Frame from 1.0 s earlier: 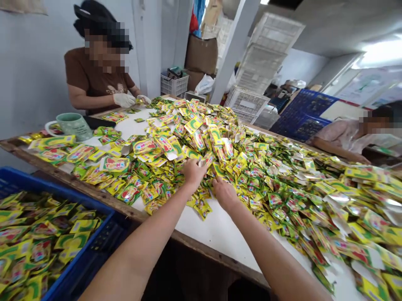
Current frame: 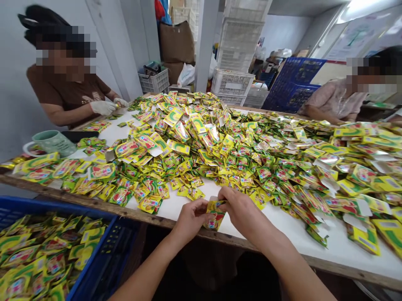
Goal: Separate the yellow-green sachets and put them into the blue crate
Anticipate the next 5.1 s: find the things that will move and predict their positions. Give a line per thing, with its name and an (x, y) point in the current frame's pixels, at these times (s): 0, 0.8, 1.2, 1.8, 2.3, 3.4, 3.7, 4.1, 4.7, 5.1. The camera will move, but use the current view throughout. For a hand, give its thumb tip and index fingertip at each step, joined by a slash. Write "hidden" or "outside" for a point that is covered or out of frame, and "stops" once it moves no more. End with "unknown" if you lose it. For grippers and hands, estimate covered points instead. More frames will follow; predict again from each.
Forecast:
small yellow-green carton: (214, 220) (212, 218) (210, 217) (211, 216) (213, 216) (95, 208) hidden hidden hidden hidden
small yellow-green carton: hidden hidden hidden hidden hidden hidden hidden (176, 140) (205, 214) (235, 223)
bunch of yellow-green sachets: hidden hidden hidden hidden hidden (214, 205) (203, 215) (210, 225) (223, 222) (244, 206)
left hand: (215, 216)/(214, 209) (212, 206)/(212, 201) (212, 201)/(213, 196) (215, 203)/(218, 202) (212, 213)/(220, 202) (109, 202)/(105, 194) (181, 170)/(184, 170) (178, 147)/(183, 146) (205, 208)/(206, 182) (239, 222)/(226, 185)
right hand: (224, 206)/(215, 207) (220, 205)/(216, 200) (214, 202)/(213, 200) (216, 204)/(216, 206) (236, 149)/(241, 144) (209, 210)/(209, 206) (200, 219)/(198, 205) (213, 224)/(209, 216) (221, 220)/(219, 215) (244, 205)/(239, 199)

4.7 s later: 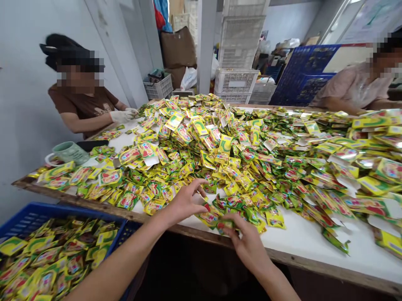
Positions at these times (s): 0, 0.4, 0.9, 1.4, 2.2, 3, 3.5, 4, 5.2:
small yellow-green carton: (208, 216) (239, 225) (223, 221) (221, 224) (219, 221) (222, 224) (180, 209) hidden hidden
bunch of yellow-green sachets: (227, 225) (247, 207) (229, 210) (220, 212) hidden hidden hidden hidden hidden
left hand: (209, 210)/(209, 183) (243, 224)/(230, 186) (228, 223)/(225, 215) (227, 225)/(225, 220) (218, 216)/(221, 209) (219, 228)/(224, 218) (172, 209)/(174, 199) (118, 211)/(120, 207) (207, 205)/(201, 196)
right hand: (226, 222)/(222, 217) (247, 207)/(242, 201) (237, 211)/(227, 206) (236, 224)/(223, 221) (225, 215)/(222, 211) (229, 224)/(223, 219) (223, 185)/(229, 180) (212, 183)/(218, 182) (227, 202)/(233, 202)

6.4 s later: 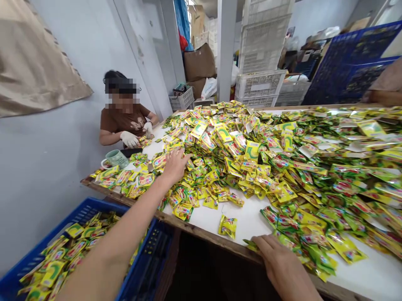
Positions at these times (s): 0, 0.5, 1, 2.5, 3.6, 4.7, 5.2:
small yellow-green carton: (176, 156) (253, 218) (251, 229) (250, 239) (249, 232) (251, 240) hidden
bunch of yellow-green sachets: (252, 245) (273, 234) (270, 233) (253, 229) hidden hidden hidden
left hand: (182, 165)/(191, 158) (241, 221)/(262, 222) (254, 218)/(250, 215) (253, 237)/(253, 228) (247, 218)/(247, 210) (242, 240)/(253, 233) unknown
right hand: (265, 246)/(250, 241) (274, 230)/(271, 229) (264, 233)/(267, 229) (253, 231)/(250, 230) (259, 226)/(248, 216) (262, 247)/(254, 235) (264, 220)/(269, 218)

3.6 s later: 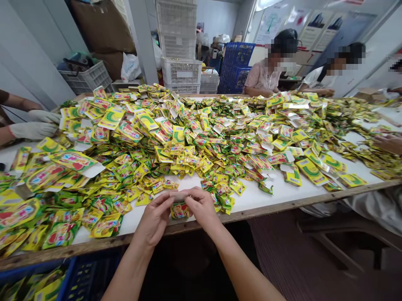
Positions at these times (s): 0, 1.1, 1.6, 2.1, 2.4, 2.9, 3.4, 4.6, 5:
small yellow-green carton: hidden hidden (80, 163) (80, 163) (80, 163) (83, 152) (185, 191) (176, 209) (177, 206)
bunch of yellow-green sachets: hidden hidden (196, 194) (160, 213) (158, 217) (165, 215) (188, 179) hidden hidden
left hand: (176, 198)/(177, 191) (176, 218)/(182, 208) unknown
right hand: (188, 199)/(178, 195) (191, 215)/(182, 210) (196, 191)/(199, 188) (162, 213)/(155, 209) (163, 216)/(161, 212) (169, 215)/(167, 218) (187, 179)/(185, 177) (178, 201)/(179, 203) (179, 192)/(180, 192)

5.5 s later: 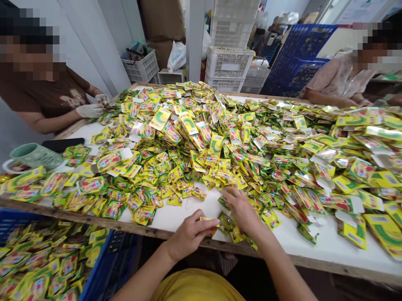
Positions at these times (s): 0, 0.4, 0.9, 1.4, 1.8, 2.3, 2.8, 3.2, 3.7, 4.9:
small yellow-green carton: (208, 225) (126, 225) hidden hidden hidden hidden hidden hidden hidden hidden
small yellow-green carton: (112, 159) (112, 159) (88, 175) (173, 190) (204, 213) (206, 214) (206, 212) (201, 213) (203, 216) (199, 220)
bunch of yellow-green sachets: hidden (199, 192) (197, 214) (209, 228) (216, 198) (217, 199) (219, 200) (213, 204) (213, 207) hidden
left hand: (208, 230)/(217, 222) (117, 224)/(115, 214) (102, 180)/(98, 170) (172, 197)/(167, 179) (206, 219)/(202, 201) (206, 219)/(204, 202) (205, 220)/(202, 201) (204, 218)/(200, 201) (205, 220)/(205, 206) (205, 224)/(205, 221)
right hand: (229, 206)/(218, 199) (208, 193)/(196, 191) (203, 216)/(194, 213) (211, 231)/(209, 227) (217, 201)/(219, 195) (216, 204)/(215, 197) (218, 204)/(222, 198) (212, 206)/(213, 199) (212, 208)/(213, 202) (204, 218)/(200, 219)

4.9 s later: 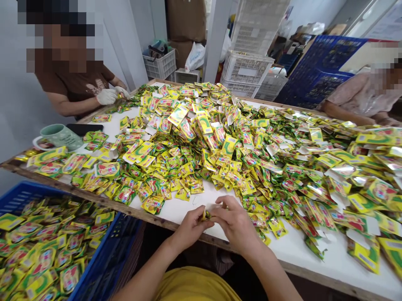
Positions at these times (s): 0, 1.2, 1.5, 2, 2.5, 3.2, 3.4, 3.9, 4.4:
small yellow-green carton: (208, 216) (211, 222) (211, 224) (190, 207) hidden hidden hidden hidden hidden
small yellow-green carton: hidden hidden hidden hidden hidden hidden hidden (135, 156) (218, 224)
bunch of yellow-green sachets: hidden hidden hidden (234, 213) (198, 193) (209, 204) (211, 207) (207, 224) (223, 209)
left hand: (214, 221)/(213, 218) (214, 206)/(215, 204) (210, 220)/(216, 213) (187, 205)/(187, 193) (74, 219)/(71, 219) (201, 206)/(208, 202) (200, 208)/(208, 205) (146, 159)/(148, 154) (219, 214)/(218, 216)
right hand: (213, 214)/(209, 215) (217, 210)/(216, 208) (221, 219)/(217, 214) (235, 215)/(239, 208) (199, 195)/(196, 192) (211, 207)/(214, 199) (210, 208)/(213, 202) (210, 227)/(206, 224) (228, 209)/(222, 208)

